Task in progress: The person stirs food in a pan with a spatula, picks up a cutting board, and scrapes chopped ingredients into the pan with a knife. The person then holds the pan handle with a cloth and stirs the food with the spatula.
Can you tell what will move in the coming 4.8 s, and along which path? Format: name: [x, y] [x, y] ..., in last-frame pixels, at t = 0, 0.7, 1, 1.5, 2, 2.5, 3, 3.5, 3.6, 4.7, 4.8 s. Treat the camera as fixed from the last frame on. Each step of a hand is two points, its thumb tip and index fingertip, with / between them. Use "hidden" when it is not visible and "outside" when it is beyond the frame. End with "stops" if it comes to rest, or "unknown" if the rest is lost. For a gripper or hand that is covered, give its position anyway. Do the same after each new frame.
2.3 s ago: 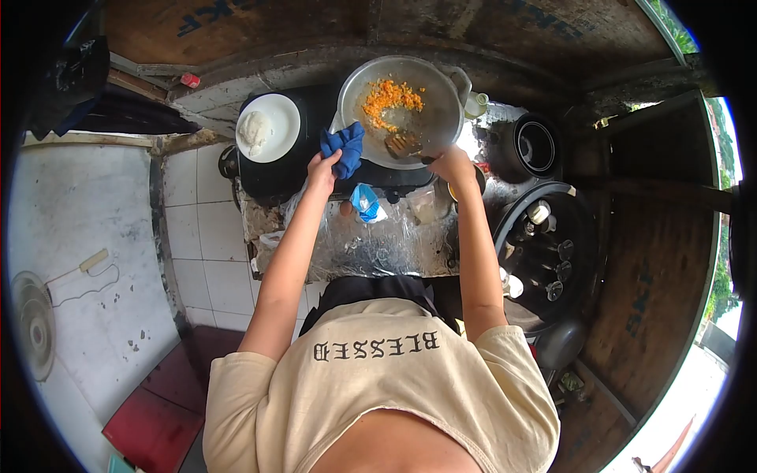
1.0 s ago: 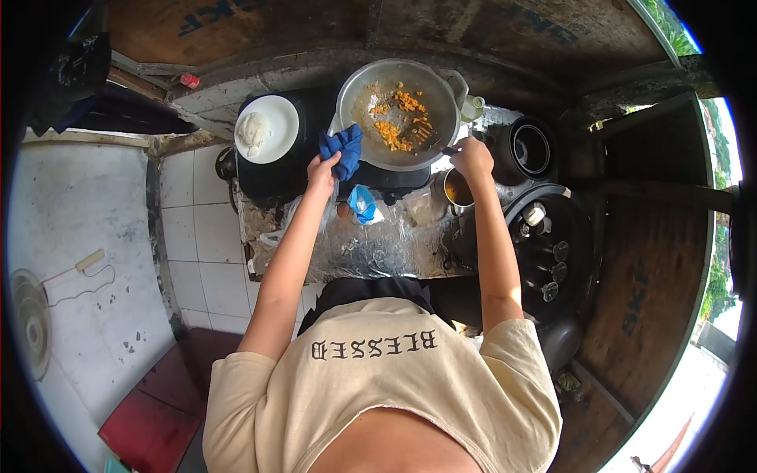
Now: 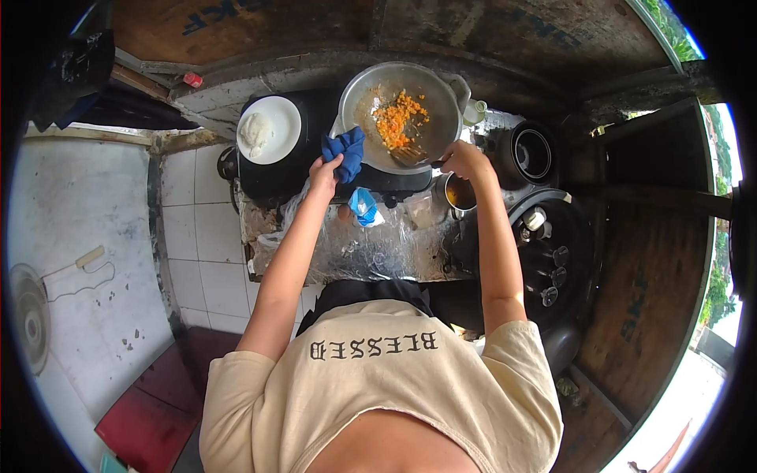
slotted spatula with dark handle: [420, 158] [434, 134] [442, 129] [443, 112] [409, 120] [412, 140] [409, 113] [449, 130] [435, 117] [433, 93] [440, 114]
diced orange vegetables: [397, 118] [400, 106] [398, 106] [393, 107] [397, 98] [395, 103] [389, 98] [397, 113] [396, 114] [395, 124] [395, 124]
right hand: [445, 167]/[448, 157] [456, 172]/[458, 147] [461, 163]/[463, 148] [467, 127]/[466, 123] [423, 149]/[430, 137] [440, 150]/[440, 143] [422, 141]/[424, 133] [465, 145]/[463, 144] [459, 133]/[456, 129] [463, 95]/[462, 97] [472, 122]/[470, 123]

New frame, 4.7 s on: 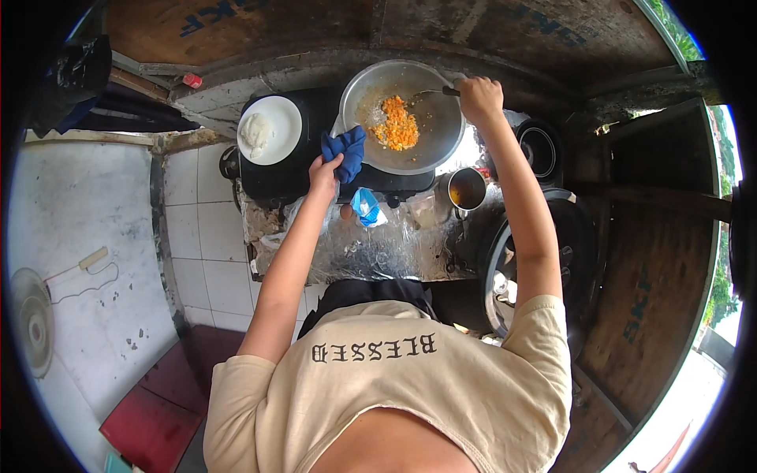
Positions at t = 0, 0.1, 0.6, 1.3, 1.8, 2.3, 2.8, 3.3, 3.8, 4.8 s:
slotted spatula with dark handle: [435, 92] [442, 113] [432, 134] [423, 116] [419, 144] [424, 145] [445, 126] [461, 130] [453, 144] [431, 133]
blue cloth: [344, 151] [345, 152] [344, 152] [345, 151] [345, 152] [344, 152] [349, 154] [325, 144] [344, 136] [333, 125]
diced orange vegetables: [396, 124] [396, 124] [401, 114] [396, 101] [398, 114] [397, 115] [397, 116] [396, 114] [396, 114] [386, 100]
left hand: [342, 155]/[339, 149] [342, 154]/[339, 149] [341, 154]/[338, 149] [343, 155]/[340, 149] [342, 156]/[340, 150] [342, 155]/[339, 150] [355, 158]/[344, 143] [313, 149]/[319, 142] [340, 142]/[338, 138] [338, 137]/[328, 124]
right hand: [466, 94]/[464, 96] [475, 122]/[473, 123] [448, 168]/[444, 142] [436, 148]/[432, 125] [443, 177]/[435, 153] [445, 177]/[436, 155] [467, 151]/[457, 132] [488, 140]/[482, 136] [472, 148]/[477, 151] [451, 148]/[452, 142]

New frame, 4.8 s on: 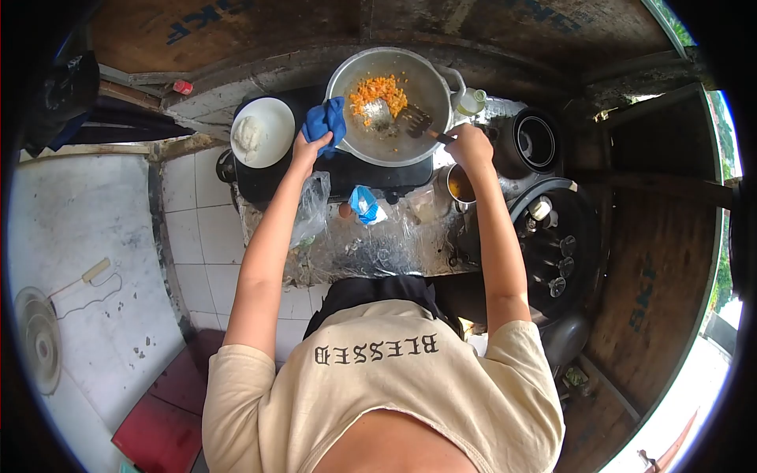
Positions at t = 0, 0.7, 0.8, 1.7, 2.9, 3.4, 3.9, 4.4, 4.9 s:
slotted spatula with dark handle: [426, 128] [412, 89] [429, 71] [406, 110] [399, 101] [416, 129] [411, 129] [383, 126] [421, 118]
blue cloth: [325, 124] [325, 120] [323, 119] [328, 120] [331, 127] [331, 130] [339, 143] stops
diced orange vegetables: [378, 96] [370, 103] [370, 102] [382, 123] [385, 84] [385, 108] [384, 112] [379, 100] [390, 101]
left hand: [331, 136]/[321, 123] [328, 131]/[322, 120] [325, 129]/[321, 119] [327, 131]/[323, 122] [330, 138]/[325, 128] [331, 138]/[327, 131] [339, 149]/[337, 144] [333, 147]/[336, 144] [333, 148]/[336, 146]
right hand: [447, 142]/[448, 136] [458, 96]/[448, 88] [464, 75]/[452, 69] [448, 110]/[440, 106] [414, 121]/[419, 117] [436, 136]/[436, 129] [439, 140]/[440, 135] [403, 148]/[407, 141] [438, 138]/[439, 136]

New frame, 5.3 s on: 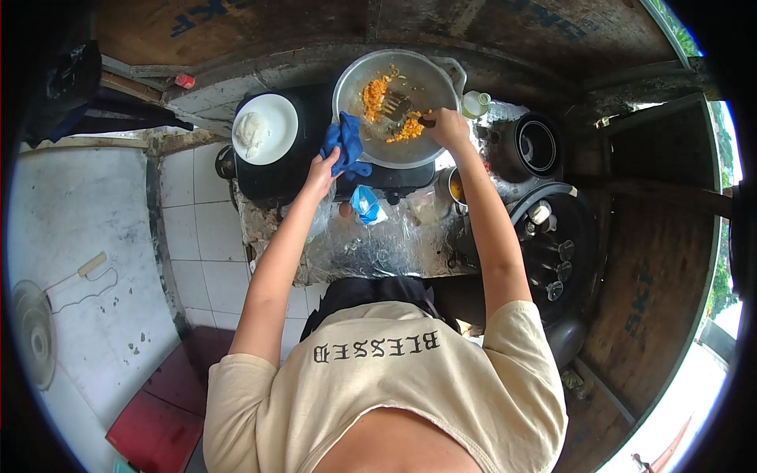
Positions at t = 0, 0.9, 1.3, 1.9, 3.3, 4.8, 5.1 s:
slotted spatula with dark handle: [407, 114] [418, 126] [394, 112] [419, 124] [397, 109] [429, 108] [395, 137]
diced orange vegetables: [383, 104] [371, 104] [389, 84] [387, 101] [385, 86] [377, 96] [380, 98]
right hand: [441, 122]/[440, 123] [437, 151]/[442, 141] [403, 137]/[408, 131] [435, 131]/[438, 131] [410, 134]/[414, 128] [450, 133]/[451, 123] [419, 156]/[423, 148]

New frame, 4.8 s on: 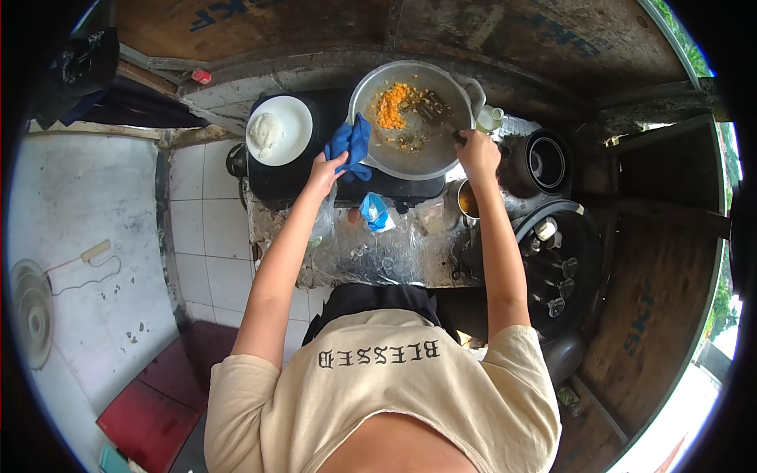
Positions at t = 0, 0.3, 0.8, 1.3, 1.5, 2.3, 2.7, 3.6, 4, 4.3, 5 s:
slotted spatula with dark handle: [444, 121] [409, 147] [427, 138] [438, 144] [439, 149] [438, 127] [438, 147] [418, 132] [431, 154] [459, 141] [441, 123]
blue cloth: [351, 145] [352, 144] [331, 161] [338, 148] [346, 145] [347, 144] [348, 144] [351, 150] [352, 154] [349, 153] [348, 148]
diced orange vegetables: [393, 105] [396, 108] [412, 104] [410, 108] [411, 109] [410, 99] [400, 107] [405, 102] [409, 112] [410, 119] [397, 107]
left hand: [347, 152]/[344, 144] [348, 149]/[346, 143] [321, 171]/[316, 160] [328, 155]/[324, 138] [347, 149]/[340, 135] [350, 143]/[343, 136] [351, 140]/[346, 138] [352, 146]/[349, 146] [353, 150]/[349, 151] [350, 147]/[346, 147] [347, 142]/[345, 143]
right hand: [462, 146]/[464, 137] [431, 168]/[435, 159] [444, 160]/[449, 153] [458, 165]/[463, 158] [462, 168]/[467, 162] [458, 147]/[458, 140] [466, 156]/[467, 154] [438, 150]/[444, 145] [454, 159]/[457, 156] [477, 151]/[478, 151] [469, 140]/[473, 131]

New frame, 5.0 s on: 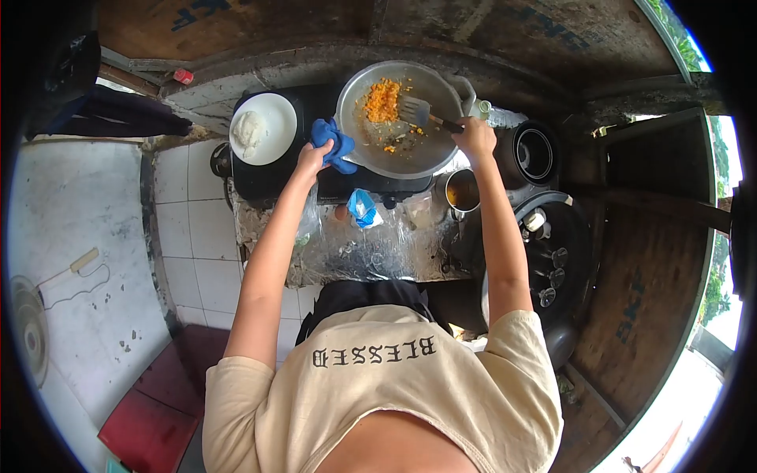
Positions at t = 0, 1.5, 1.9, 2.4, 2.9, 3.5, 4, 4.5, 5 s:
slotted spatula with dark handle: [428, 117] [460, 121] [437, 124] [428, 140] [426, 129] [407, 118] [402, 141] [458, 130] [420, 161]
diced orange vegetables: [383, 102] [407, 119] [402, 107] [406, 115] [398, 110] [387, 99] [388, 105] [388, 116] [388, 114]
left hand: [333, 138]/[331, 139] [333, 142]/[329, 140] [339, 151]/[335, 149] stops
right hand: [457, 133]/[461, 124] [481, 144]/[477, 135] [442, 155]/[441, 135] [444, 166]/[440, 148] [458, 140]/[462, 141] [421, 147]/[427, 135] [440, 157]/[440, 149] [473, 135]/[475, 134] [444, 167]/[447, 159]

